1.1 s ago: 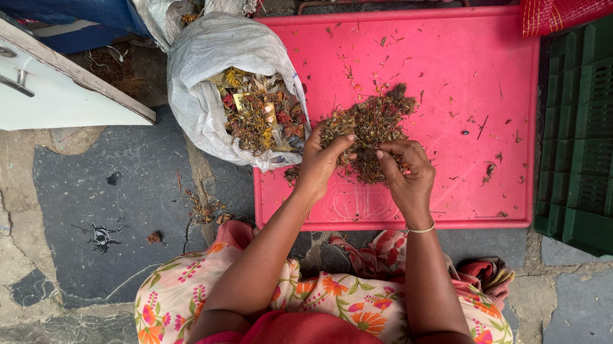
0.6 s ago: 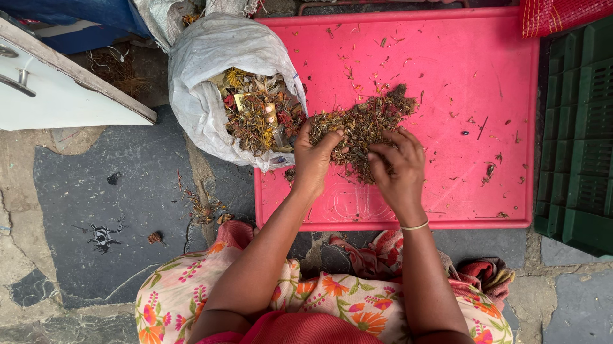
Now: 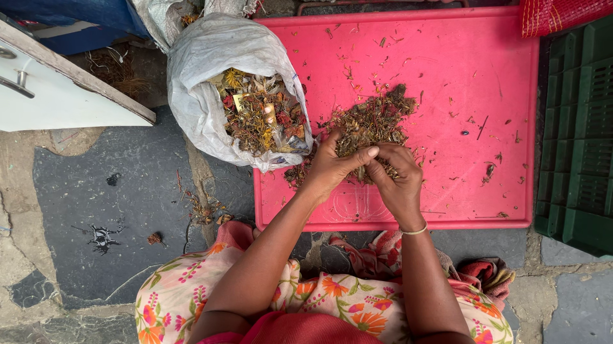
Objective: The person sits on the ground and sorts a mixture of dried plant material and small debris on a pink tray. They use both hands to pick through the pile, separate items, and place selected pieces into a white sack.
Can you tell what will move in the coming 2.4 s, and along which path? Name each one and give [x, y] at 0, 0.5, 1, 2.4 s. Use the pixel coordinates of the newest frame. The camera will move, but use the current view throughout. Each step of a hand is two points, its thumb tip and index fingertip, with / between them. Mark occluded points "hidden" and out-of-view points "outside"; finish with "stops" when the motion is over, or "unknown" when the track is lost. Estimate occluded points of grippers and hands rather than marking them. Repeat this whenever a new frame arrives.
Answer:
handful of dried plant material: [349, 142] [335, 128] [264, 93] [225, 78]
left hand: [369, 149]/[365, 135] [352, 136]/[345, 125] [273, 111]/[257, 85] [259, 124]/[237, 92]
right hand: [367, 160]/[371, 150] [360, 186]/[356, 185] [359, 178]/[358, 182] [356, 175]/[355, 178]

